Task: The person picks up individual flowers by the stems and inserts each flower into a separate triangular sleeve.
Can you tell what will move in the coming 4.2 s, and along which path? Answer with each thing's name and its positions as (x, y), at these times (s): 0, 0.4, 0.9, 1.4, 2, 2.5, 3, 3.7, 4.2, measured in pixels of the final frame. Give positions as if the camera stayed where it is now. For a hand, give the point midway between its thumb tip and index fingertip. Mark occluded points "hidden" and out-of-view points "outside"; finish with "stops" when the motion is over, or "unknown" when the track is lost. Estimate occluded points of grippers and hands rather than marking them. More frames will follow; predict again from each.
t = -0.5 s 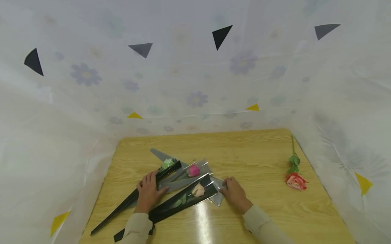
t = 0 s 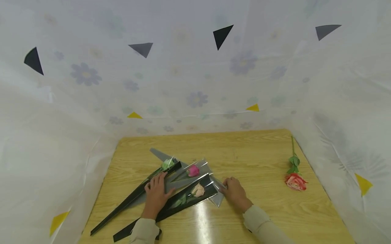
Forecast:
translucent gray triangular sleeve: (191, 175) (193, 176) (208, 175) (214, 183) (208, 185) (193, 188) (189, 200) (191, 204) (191, 205)
left hand: (173, 181) (179, 184) (201, 186) (217, 183) (195, 182) (186, 185) (188, 196) (199, 199) (202, 202)
right hand: (223, 189) (227, 183) (231, 173) (220, 188) (240, 179) (235, 177) (231, 186) (219, 198) (220, 193)

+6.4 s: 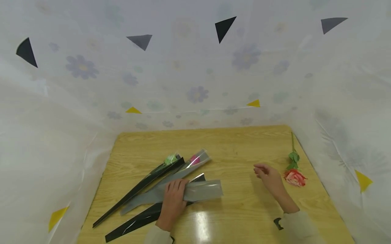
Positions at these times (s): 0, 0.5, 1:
right hand: (257, 167) (298, 165) (298, 172)

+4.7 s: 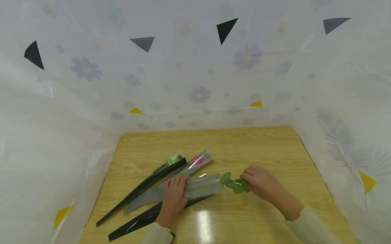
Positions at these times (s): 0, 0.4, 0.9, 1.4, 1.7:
left hand: (189, 186) (190, 185) (194, 187) stops
right hand: (245, 181) (244, 183) (241, 181) (236, 180) (238, 177)

